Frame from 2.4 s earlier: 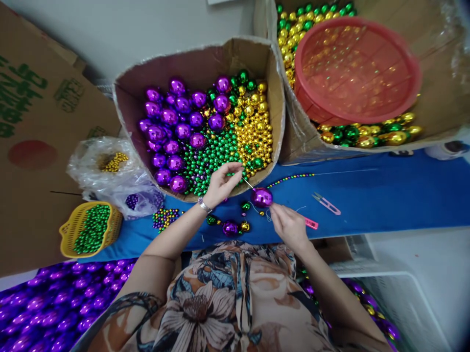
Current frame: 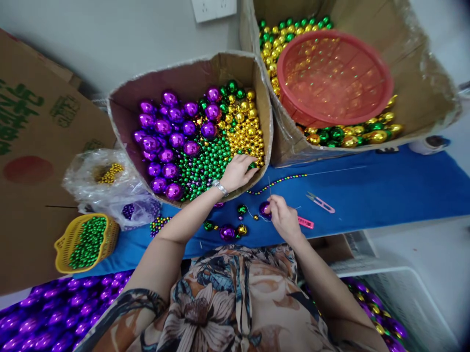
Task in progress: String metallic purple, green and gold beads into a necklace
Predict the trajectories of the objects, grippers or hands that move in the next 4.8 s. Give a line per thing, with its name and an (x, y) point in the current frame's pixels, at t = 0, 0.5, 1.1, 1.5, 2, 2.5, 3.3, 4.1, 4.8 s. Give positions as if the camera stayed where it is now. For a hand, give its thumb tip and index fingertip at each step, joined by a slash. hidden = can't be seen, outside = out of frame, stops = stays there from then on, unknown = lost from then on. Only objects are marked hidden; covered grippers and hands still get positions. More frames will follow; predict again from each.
long beading needle: (269, 191) (262, 192) (257, 187) (258, 190) (259, 194) (252, 195) (242, 201) (240, 198) (241, 195)
medium metallic gold bead: hidden hidden (238, 162) (238, 165) (243, 175) (237, 185) (248, 205) (248, 205) (247, 200)
left hand: (258, 169)/(258, 163) (256, 138)/(258, 128) (235, 156)/(240, 156) (235, 160)/(241, 160) (241, 171)/(242, 169) (239, 184)/(238, 179) (232, 200)/(234, 191) (207, 182)/(212, 182) (220, 177)/(223, 175)
right hand: (271, 203)/(267, 199) (269, 204)/(262, 200) (269, 204)/(263, 200) (269, 205)/(264, 200) (269, 206)/(264, 201) (264, 209)/(259, 203) (257, 213)/(251, 209) (258, 213)/(253, 209) (256, 210)/(251, 206)

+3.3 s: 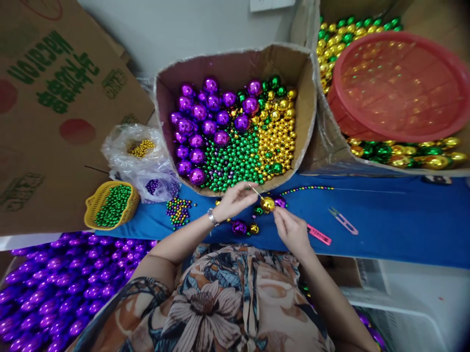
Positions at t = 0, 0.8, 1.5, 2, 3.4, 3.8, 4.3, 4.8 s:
long beading needle: (262, 198) (261, 196) (263, 192) (268, 194) (274, 192) stops
medium metallic gold bead: (267, 204) (268, 204) (268, 199) (272, 199) (278, 200) stops
small light purple bead: hidden hidden (248, 173) (262, 183) (272, 189) stops
medium metallic green bead: hidden hidden hidden hidden (259, 168) (259, 168) (265, 176) (268, 176)
left hand: (255, 195)/(257, 187) (230, 173)/(233, 174) (249, 170)/(250, 169) (261, 171)/(265, 167) (256, 158)/(259, 167) (255, 159)/(257, 168) (265, 175)/(263, 170) (267, 176)/(265, 169)
right hand: (276, 214)/(270, 208) (277, 214)/(271, 209) (276, 210)/(271, 205) (280, 210)/(276, 205) (285, 210)/(281, 206) (287, 210)/(283, 205) (285, 210)/(280, 205) (288, 210)/(283, 207)

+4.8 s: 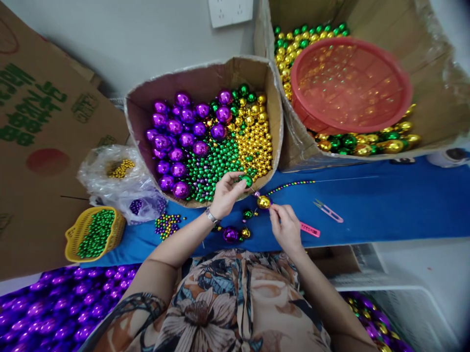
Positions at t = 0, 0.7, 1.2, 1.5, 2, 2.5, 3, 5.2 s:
long beading needle: (259, 197) (263, 196) (269, 192) (269, 193) (265, 192) (269, 192) hidden (314, 200)
medium metallic gold bead: (264, 202) (265, 205) (274, 205) (274, 205) (274, 205) (283, 205) hidden (266, 215)
small light purple bead: (257, 194) (263, 196) (271, 196) (271, 196) (268, 196) (275, 197) hidden (273, 218)
medium metallic green bead: (247, 181) (261, 187) (266, 186) (265, 186) (260, 188) (266, 190) (278, 219) (286, 214)
small metallic gold bead: hidden hidden hidden hidden (249, 170) (256, 181) hidden (295, 212)
partly strung bead necklace: (231, 235) (231, 235) (231, 235) (231, 235) (231, 235) (231, 235) (233, 235) (215, 241)
left hand: (246, 181)/(244, 175) (257, 179)/(262, 177) (262, 166)/(263, 167) (259, 165)/(263, 166) (248, 170)/(250, 165) (259, 184)/(256, 175) (279, 213)/(278, 212) (215, 159)/(212, 147)
right hand: (272, 210)/(268, 208) (269, 209)/(271, 199) (279, 210)/(280, 200) (280, 211)/(281, 201) (280, 211)/(280, 201) (290, 211)/(291, 200) (286, 222)/(284, 213) (325, 194)/(316, 189)

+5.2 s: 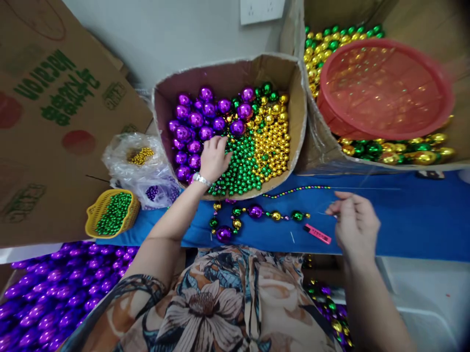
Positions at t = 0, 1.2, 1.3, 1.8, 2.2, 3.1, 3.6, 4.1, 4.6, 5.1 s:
long beading needle: (332, 203) (273, 198) (274, 199) (275, 202) (280, 189) (275, 195) (300, 194) (295, 195) (291, 195) (284, 193)
large metallic purple bead: hidden (260, 181) (260, 182) (264, 188) (285, 196) (281, 202) (302, 197) (299, 206) (293, 205) (293, 205)
small metallic green bead: hidden hidden hidden hidden hidden (263, 177) (287, 186) hidden hidden hidden
left hand: (232, 154)/(231, 142) (267, 192)/(261, 164) (268, 194)/(260, 165) (271, 200)/(259, 165) (253, 183)/(256, 180) (264, 178)/(265, 173) (289, 191)/(288, 181) (298, 200)/(301, 200) (288, 179)/(292, 183) (282, 111)/(284, 96)
right hand: (345, 198)/(335, 193) (281, 210)/(276, 203) (281, 211)/(274, 204) (279, 211)/(274, 207) (294, 211)/(287, 209) (291, 216)/(284, 214) (313, 207)/(309, 199) (309, 206)/(303, 202) (295, 208)/(287, 205) (292, 206)/(283, 203)

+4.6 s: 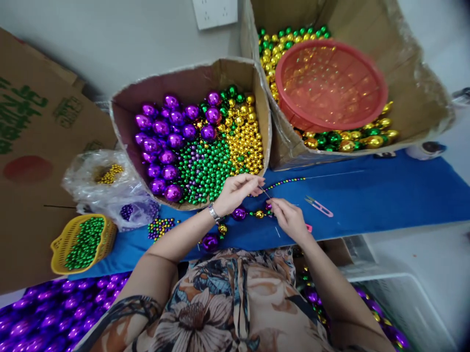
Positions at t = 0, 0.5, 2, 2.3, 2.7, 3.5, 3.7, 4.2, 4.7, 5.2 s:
long beading needle: (266, 194) (261, 192) (253, 191) (249, 188) (244, 187) (243, 189) (244, 189) (258, 182) stops
medium metallic gold bead: hidden hidden (239, 174) (254, 195) (251, 197) (250, 197) (250, 196) (264, 192) (264, 189) (260, 190)
small light purple bead: hidden hidden hidden hidden hidden (227, 174) (228, 173) (258, 181) (258, 180) (254, 181)
left hand: (258, 180)/(264, 182) (249, 112)/(248, 97) (245, 176)/(238, 169) (236, 183)/(235, 173) (196, 172)/(202, 173) (226, 170)/(227, 165) (232, 175)/(232, 166) (242, 122)/(244, 114) unknown
right hand: (273, 205)/(266, 203) (269, 204)/(261, 202) (262, 205)/(255, 200) (261, 206)/(256, 201) (258, 206)/(254, 202) (258, 207)/(254, 204) (259, 206)/(254, 202) (270, 201)/(266, 198) (272, 198)/(265, 195) (268, 201)/(262, 198)

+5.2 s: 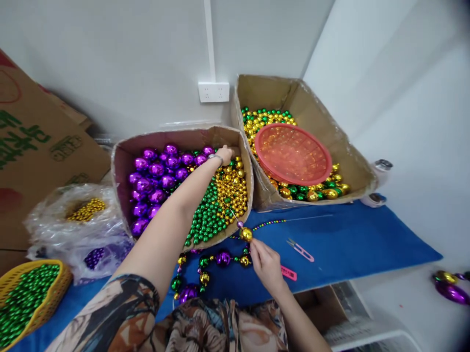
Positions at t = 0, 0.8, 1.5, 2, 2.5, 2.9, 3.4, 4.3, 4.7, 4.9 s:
long beading needle: (242, 226) (241, 233) (239, 230) (239, 233) (238, 234) (238, 234) (239, 236) (247, 230) stops
medium metallic gold bead: (246, 234) (247, 243) (245, 242) (244, 243) (244, 244) (243, 245) (243, 244) (250, 241) (253, 242) (254, 242)
small light purple bead: (240, 224) (240, 231) (239, 230) (238, 232) (237, 233) (237, 234) (237, 234) (249, 234) stops
medium metallic green bead: hidden (230, 162) (225, 208) (226, 213) (223, 214) (223, 215) (227, 226) (246, 224) stops
left hand: (229, 163)/(233, 158) (230, 176)/(235, 169) (222, 201)/(227, 199) (224, 212)/(225, 204) (223, 213)/(222, 205) (223, 215)/(221, 206) (233, 231)/(224, 211) (238, 203)/(240, 202) (238, 202)/(240, 203) (238, 201)/(238, 196)
right hand: (253, 246)/(247, 242) (254, 256)/(248, 250) (252, 254)/(247, 249) (251, 256)/(246, 250) (250, 257)/(246, 252) (250, 258)/(246, 252) (250, 255)/(246, 250) (253, 252)/(251, 252) (257, 252)/(255, 253) (259, 252)/(256, 252)

